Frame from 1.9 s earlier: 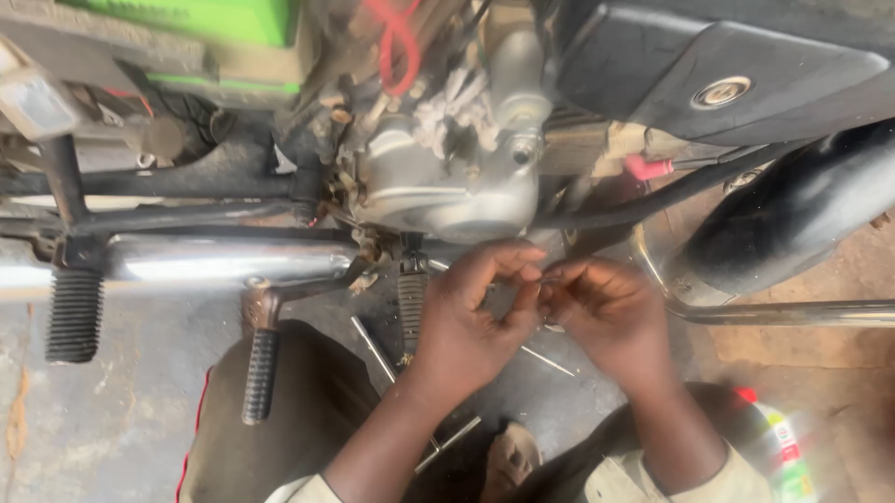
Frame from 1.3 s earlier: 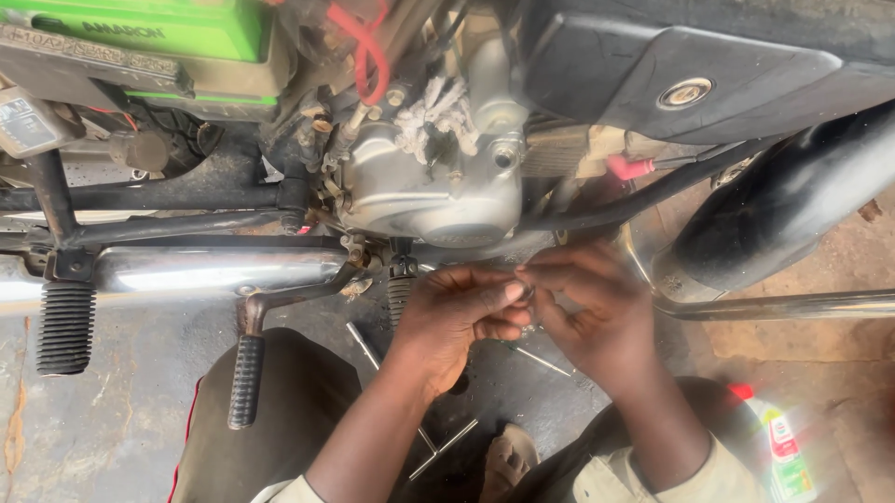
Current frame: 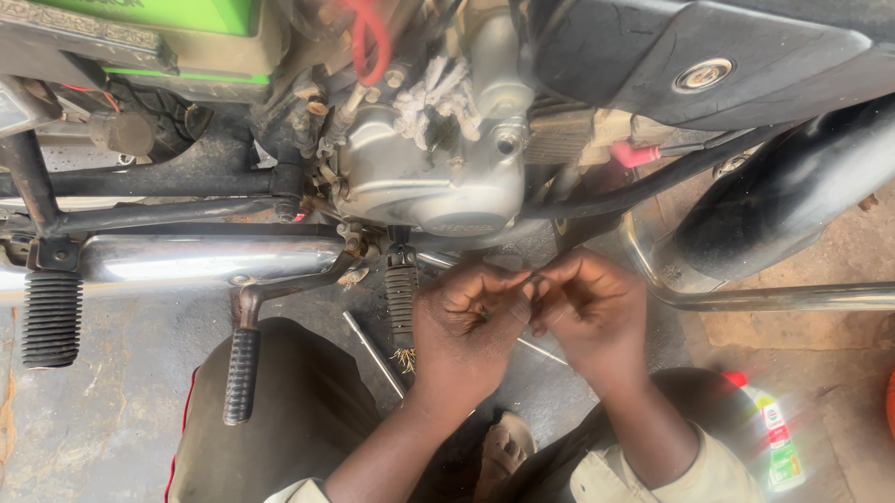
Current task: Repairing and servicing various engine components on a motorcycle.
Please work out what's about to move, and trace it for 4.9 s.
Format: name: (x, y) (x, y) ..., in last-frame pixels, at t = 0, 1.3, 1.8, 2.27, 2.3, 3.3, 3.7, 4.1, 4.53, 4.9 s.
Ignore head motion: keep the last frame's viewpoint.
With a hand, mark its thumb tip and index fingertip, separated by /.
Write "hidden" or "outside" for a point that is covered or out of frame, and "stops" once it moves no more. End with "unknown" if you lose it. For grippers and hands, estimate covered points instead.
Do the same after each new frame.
small metal spring clip: (534, 279) (545, 280) (522, 269) (525, 287) (527, 289) (469, 232) (477, 239) (485, 246) (508, 264) (525, 267)
left hand: (528, 292)/(530, 287) (534, 294)/(528, 277) (510, 272)/(512, 260) (502, 280)/(515, 274) (499, 281)/(517, 275) (458, 240)/(456, 227) (458, 240)/(457, 230) (481, 260)/(479, 244) (494, 276)/(495, 269) (516, 280)/(517, 264)
right hand: (535, 285)/(539, 286) (559, 280)/(551, 277) (534, 279)/(525, 273) (544, 291)/(535, 284) (544, 291)/(535, 285) (542, 250)/(615, 174) (541, 249)/(559, 266) (565, 241)/(572, 232) (522, 280)/(512, 266) (529, 276)/(520, 272)

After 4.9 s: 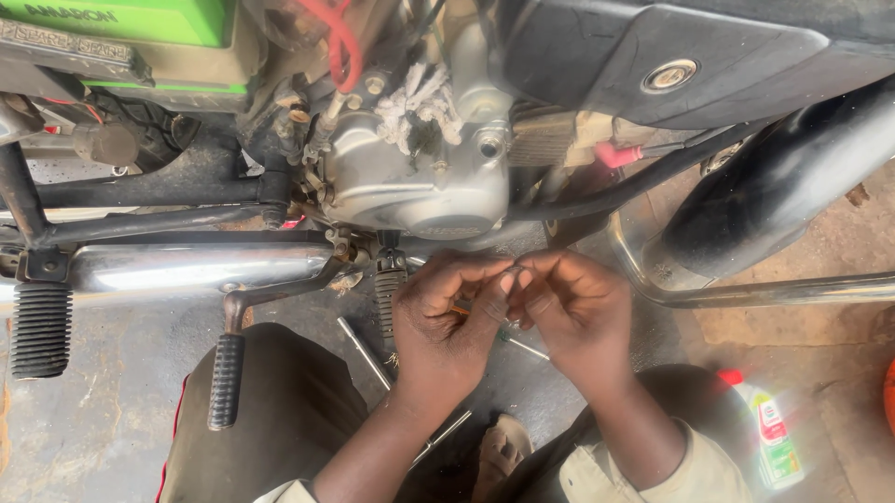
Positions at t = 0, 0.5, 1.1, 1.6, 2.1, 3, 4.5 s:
right hand: (521, 277)/(512, 274) (531, 274)/(531, 259) (531, 274)/(537, 264) (531, 277)/(531, 266) (526, 282)/(523, 267) (534, 278)/(532, 263) (530, 280)/(524, 269)

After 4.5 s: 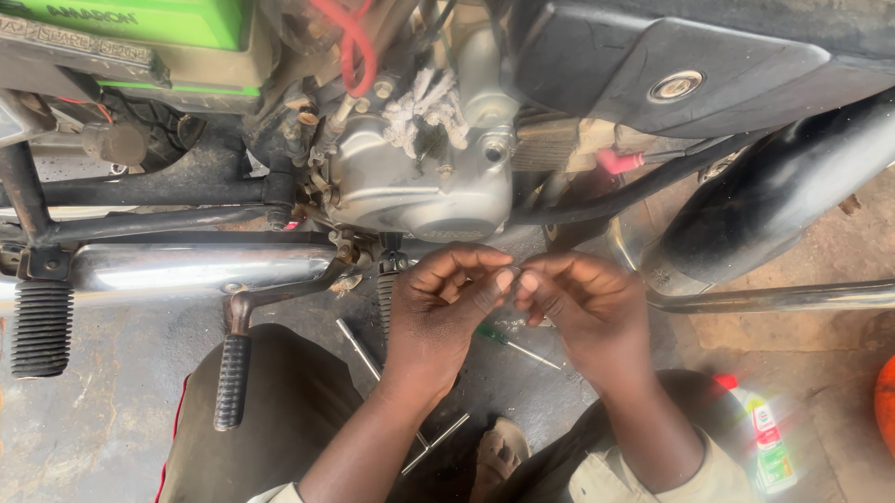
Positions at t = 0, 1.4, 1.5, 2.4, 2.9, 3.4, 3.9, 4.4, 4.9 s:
small metal spring clip: (515, 270) (516, 271) (515, 270) (535, 290) (520, 270) (519, 270) (517, 270) (531, 284) (516, 265)
left hand: (503, 279)/(505, 262) (501, 277)/(508, 261) (496, 276)/(509, 259) (510, 291)/(528, 281) (511, 279)/(509, 265) (514, 281)/(504, 265) (509, 272)/(512, 267) (520, 281)/(526, 270) (502, 268)/(501, 261)
right hand: (531, 282)/(525, 271) (528, 280)/(521, 278) (526, 281)/(519, 279) (533, 296)/(524, 290) (528, 279)/(518, 272) (532, 277)/(522, 267) (523, 288)/(518, 272) (530, 289)/(524, 278) (525, 280)/(517, 255)

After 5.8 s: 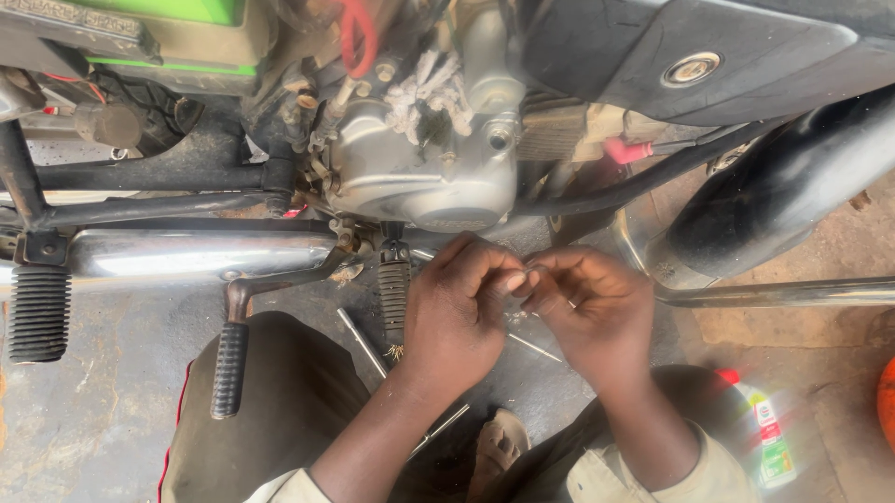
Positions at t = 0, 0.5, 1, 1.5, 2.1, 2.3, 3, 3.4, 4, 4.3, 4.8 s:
small metal spring clip: (527, 271) (519, 270) (523, 274) (534, 274) (526, 269) (534, 272) (542, 278) (520, 259) (517, 264) (525, 267) (505, 276)
left hand: (514, 272)/(513, 270) (504, 268)/(501, 271) (510, 274)/(505, 280) (521, 287)/(517, 276) (517, 279)/(510, 275) (525, 284)/(513, 271) (529, 288)/(519, 272) (506, 262)/(501, 259) (502, 266)/(499, 250) (515, 275)/(508, 227) (506, 278)/(491, 238)
right hand: (527, 279)/(531, 266) (528, 287)/(524, 269) (522, 284)/(519, 277) (527, 285)/(527, 285) (545, 275)/(535, 267) (532, 288)/(527, 280) (528, 287)/(523, 271) (548, 272)/(537, 252) (535, 283)/(526, 255) (529, 276)/(532, 248) (521, 278)/(521, 260)

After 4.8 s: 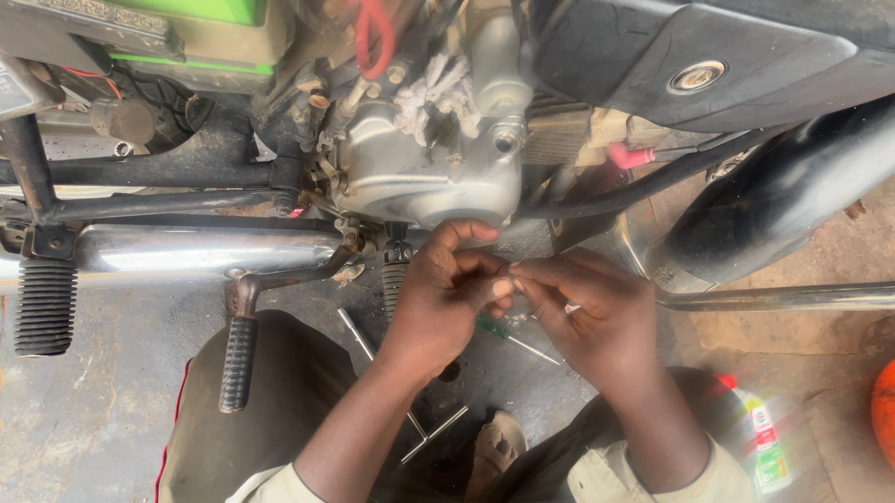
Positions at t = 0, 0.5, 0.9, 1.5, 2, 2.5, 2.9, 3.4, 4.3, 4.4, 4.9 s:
small metal spring clip: (509, 275) (524, 277) (526, 282) (528, 280) (518, 260) (525, 255) (529, 253) (520, 260) (524, 265) (522, 266) (512, 268)
left hand: (510, 277)/(495, 238) (506, 269)/(499, 237) (512, 277)/(494, 251) (508, 278)/(515, 246) (499, 258)/(511, 243) (509, 263)/(511, 238) (515, 272)/(514, 250) (515, 270)/(513, 238) (524, 280)/(521, 242) (521, 278)/(518, 231) (513, 279)/(508, 210)
right hand: (525, 277)/(526, 259) (536, 275)/(521, 262) (523, 281)/(519, 270) (578, 251)/(568, 264) (535, 265)/(536, 249) (536, 270)/(538, 242) (536, 267)/(540, 234) (531, 264)/(535, 252) (530, 265)/(530, 252) (527, 266)/(525, 252) (523, 270)/(520, 253)

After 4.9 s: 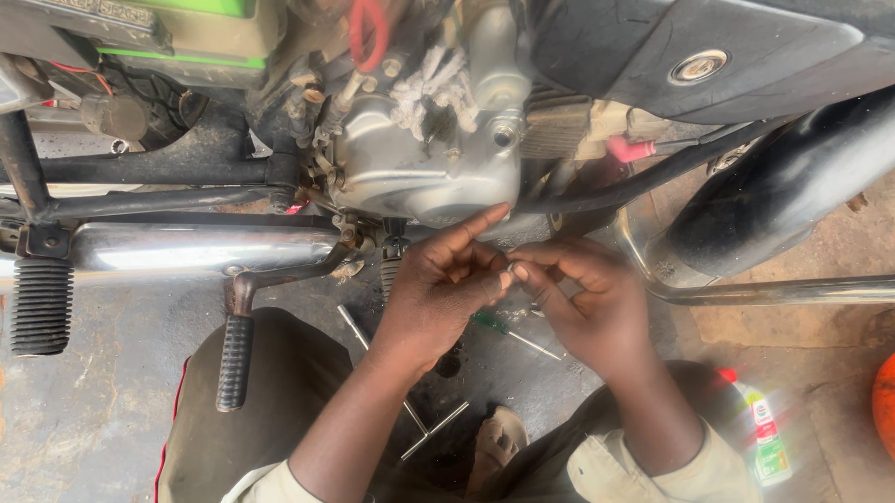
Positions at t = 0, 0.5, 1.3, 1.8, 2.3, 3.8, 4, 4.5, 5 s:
left hand: (511, 279)/(506, 208) (513, 271)/(514, 259) (503, 271)/(503, 271) (507, 277)/(506, 275) (512, 272)/(504, 258) (501, 274)/(493, 286) (504, 274)/(496, 288) (514, 283)/(510, 287) (515, 289)/(498, 298)
right hand: (522, 269)/(519, 252) (536, 262)/(538, 256) (521, 276)/(516, 253) (520, 276)/(519, 262) (526, 275)/(531, 272) (519, 282)/(520, 272) (532, 286)/(532, 269) (532, 287)/(535, 279) (526, 281)/(520, 280)

